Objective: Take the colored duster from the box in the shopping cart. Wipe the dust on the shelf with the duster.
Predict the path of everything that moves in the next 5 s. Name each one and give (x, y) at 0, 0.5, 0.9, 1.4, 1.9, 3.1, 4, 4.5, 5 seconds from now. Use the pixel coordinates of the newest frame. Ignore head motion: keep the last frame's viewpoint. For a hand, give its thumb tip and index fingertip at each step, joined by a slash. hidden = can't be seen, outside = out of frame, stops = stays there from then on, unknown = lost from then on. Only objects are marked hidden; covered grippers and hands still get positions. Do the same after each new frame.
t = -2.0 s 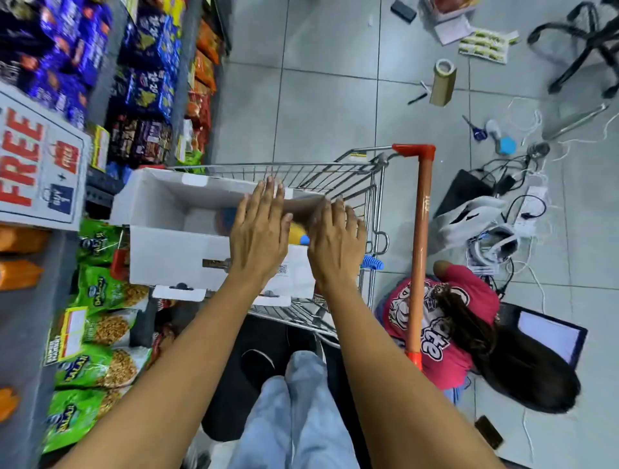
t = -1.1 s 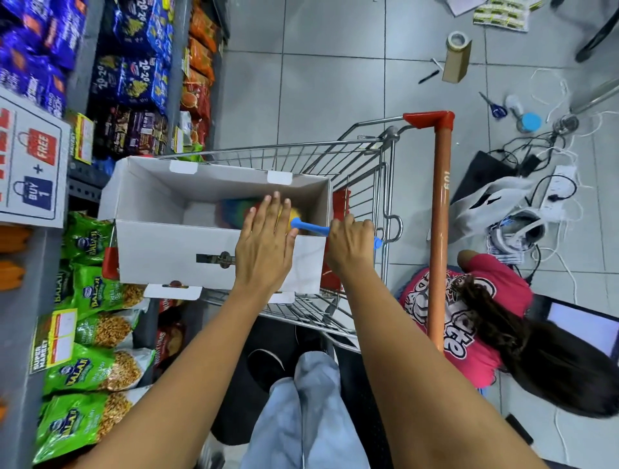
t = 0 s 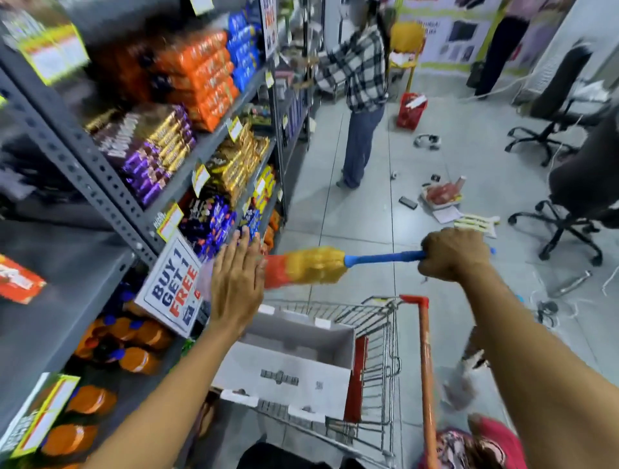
rainbow feather duster with blue handle: (315, 266) (232, 155) outside hidden hidden hidden hidden outside outside
left hand: (262, 258)/(254, 233) (155, 107)/(129, 38) unknown
right hand: (423, 263)/(428, 256) (421, 227)/(426, 230) (185, 149)/(208, 158) outside unknown

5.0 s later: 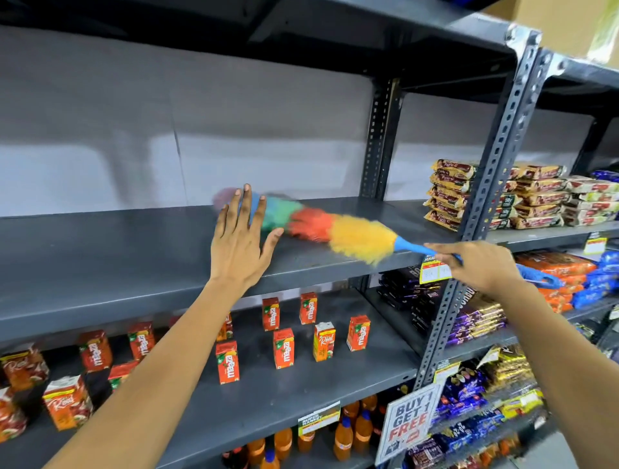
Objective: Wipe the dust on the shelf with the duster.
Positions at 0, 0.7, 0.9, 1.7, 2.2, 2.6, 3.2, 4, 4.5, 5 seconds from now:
rainbow feather duster with blue handle: (363, 239) (297, 234) (189, 217) (414, 218) (368, 228) (445, 238) (348, 206) (320, 225) (324, 232) (332, 225)
left hand: (278, 227)/(259, 195) (268, 228)/(250, 193) (251, 233)/(239, 197) (278, 233)/(262, 202) (301, 238)/(286, 208) (328, 250)/(313, 218) (321, 243)/(306, 207) (295, 246)/(276, 205) (296, 248)/(278, 209) (294, 243)/(274, 206)
right hand: (438, 250)/(423, 239) (370, 242)/(348, 234) (309, 235)/(288, 226) (469, 254)/(468, 242) (407, 257)/(420, 253) (476, 262)/(486, 265) (417, 237)/(402, 225) (388, 232)/(374, 224) (396, 241)/(379, 233) (401, 237)/(386, 229)

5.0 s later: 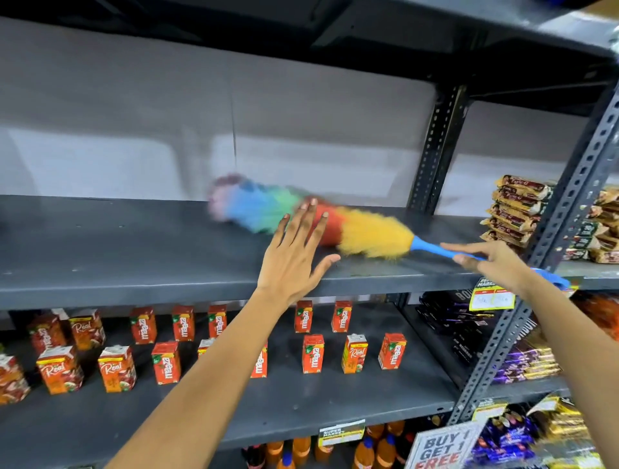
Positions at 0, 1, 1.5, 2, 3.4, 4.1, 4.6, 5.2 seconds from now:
rainbow feather duster with blue handle: (377, 235) (267, 218) (378, 233) (383, 228) (378, 235) (427, 253) (393, 273) (335, 262)
left hand: (337, 250)/(321, 210) (297, 241)/(279, 204) (303, 249)/(285, 213) (341, 247)/(326, 211) (343, 253)/(330, 214) (391, 290)/(387, 250) (323, 221)/(305, 190) (336, 227)/(316, 192)
right hand: (453, 256)/(437, 246) (331, 230)/(317, 220) (446, 251)/(432, 243) (443, 252)/(435, 242) (439, 260)/(440, 254) (502, 305)/(507, 297) (481, 300)/(481, 294) (415, 276)/(414, 272)

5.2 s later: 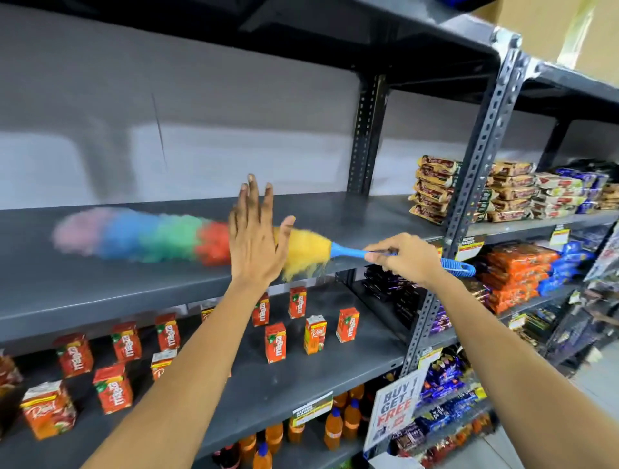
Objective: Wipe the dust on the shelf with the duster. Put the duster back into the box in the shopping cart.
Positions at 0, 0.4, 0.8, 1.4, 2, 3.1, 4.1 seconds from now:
rainbow feather duster with blue handle: (290, 249) (316, 216) (255, 228) (375, 219) (614, 356) outside outside
left hand: (289, 214)/(265, 182) (274, 223)/(255, 190) (259, 225)/(243, 192) (360, 249)/(346, 217) (580, 310)/(562, 267) outside/(483, 463) outside
right hand: (365, 251)/(363, 248) (372, 225)/(372, 220) (313, 231)/(312, 227) (447, 240)/(449, 230) outside outside outside

